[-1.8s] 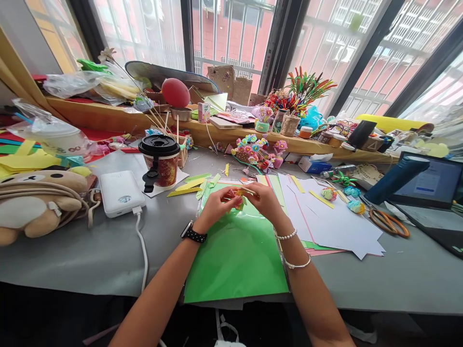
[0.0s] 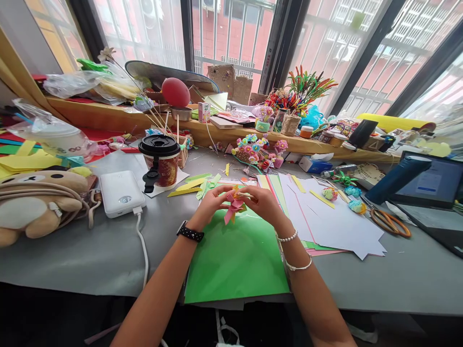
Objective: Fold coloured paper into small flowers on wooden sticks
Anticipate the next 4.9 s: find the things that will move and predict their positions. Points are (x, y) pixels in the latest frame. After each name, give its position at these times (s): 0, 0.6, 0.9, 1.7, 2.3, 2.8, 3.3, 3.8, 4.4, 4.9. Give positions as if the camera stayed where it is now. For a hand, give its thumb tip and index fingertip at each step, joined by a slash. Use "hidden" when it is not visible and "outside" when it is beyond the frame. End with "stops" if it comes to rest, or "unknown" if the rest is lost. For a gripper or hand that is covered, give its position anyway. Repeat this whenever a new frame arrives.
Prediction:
multicoloured folded paper flower: (235, 203) (233, 209) (233, 209) (233, 210) (233, 207) (233, 208) (233, 206) (238, 189) (239, 185) (239, 184)
thin wooden stick: (250, 197) (250, 198) (250, 198) (250, 200) (248, 199) (248, 200) (248, 201) (253, 187) stops
right hand: (239, 199)/(235, 195) (239, 201)/(235, 199) (240, 201)/(237, 200) (238, 204)/(235, 202) (239, 203)/(236, 202) (238, 204)/(233, 201) (238, 204)/(236, 203) (247, 188)/(249, 193) (243, 189)/(246, 191) (242, 189)/(244, 192)

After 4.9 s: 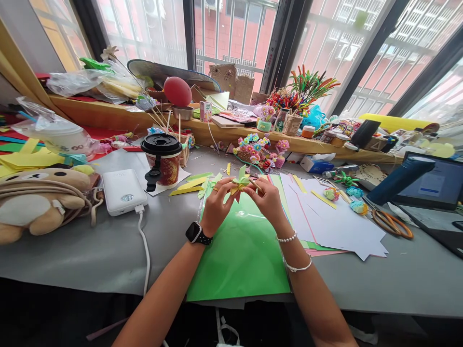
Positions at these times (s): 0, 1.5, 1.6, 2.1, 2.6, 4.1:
left hand: (238, 193)/(239, 189) (238, 194)/(239, 194) (238, 194)/(239, 194) (232, 187)/(229, 186) (233, 188)/(232, 179) (241, 198)/(240, 184)
right hand: (244, 188)/(245, 192) (250, 183)/(250, 189) (250, 183)/(250, 188) (258, 182)/(257, 173) (249, 194)/(248, 180) (245, 193)/(246, 188)

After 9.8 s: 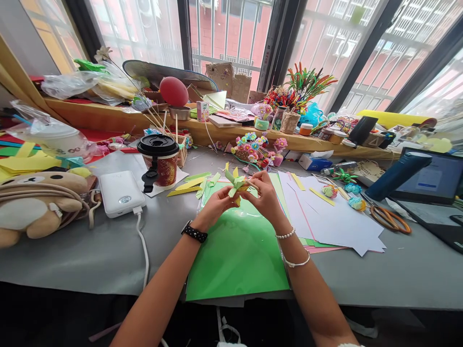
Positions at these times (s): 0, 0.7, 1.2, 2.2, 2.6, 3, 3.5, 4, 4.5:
multicoloured folded paper flower: (238, 185) (238, 184) (236, 187) (234, 191) (232, 191) (233, 193) (235, 193) stops
thin wooden stick: (254, 188) (252, 189) (254, 189) (258, 177) (258, 188) (268, 201) (267, 197) (273, 195) (273, 193)
left hand: (240, 194)/(242, 189) (241, 196)/(241, 189) (243, 203)/(225, 169) (241, 200)/(238, 185) (239, 197)/(236, 183) (240, 198)/(239, 184) (242, 199)/(241, 185) (237, 194)/(235, 185) (236, 194)/(237, 192)
right hand: (240, 192)/(242, 186) (242, 189)/(242, 187) (247, 188)/(243, 187) (259, 178)/(253, 178) (250, 187)/(247, 187) (241, 197)/(238, 192) (242, 195)/(239, 195) (244, 193)/(242, 192) (240, 195)/(239, 195)

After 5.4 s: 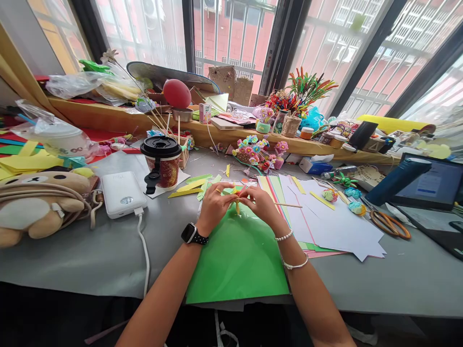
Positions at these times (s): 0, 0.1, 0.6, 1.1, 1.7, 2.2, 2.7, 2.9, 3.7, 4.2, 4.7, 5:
multicoloured folded paper flower: (237, 198) (237, 198) (236, 203) (236, 197) (236, 195) (237, 194) (236, 192) (236, 191) (228, 196) stops
thin wooden stick: (271, 202) (271, 202) (272, 202) (274, 199) (271, 206) (269, 206) (270, 205) (270, 202) (261, 198) stops
left hand: (236, 198)/(239, 198) (237, 199)/(239, 199) (235, 198)/(239, 198) (235, 197)/(239, 198) (236, 197)/(239, 198) (236, 199)/(240, 199) (236, 197)/(239, 196) (236, 196)/(233, 178) (229, 187)/(233, 179) (229, 189)/(233, 184) stops

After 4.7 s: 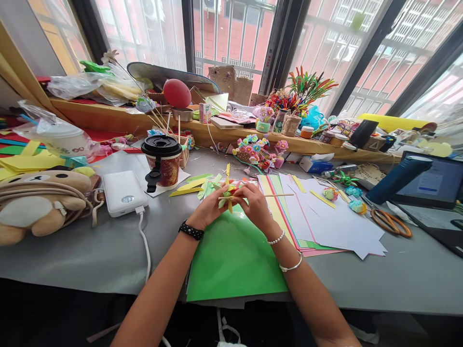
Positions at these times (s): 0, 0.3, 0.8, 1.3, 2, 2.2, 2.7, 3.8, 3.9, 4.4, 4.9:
thin wooden stick: (263, 196) (263, 196) (262, 197) (262, 198) (262, 201) (262, 200) (261, 200) (251, 199) stops

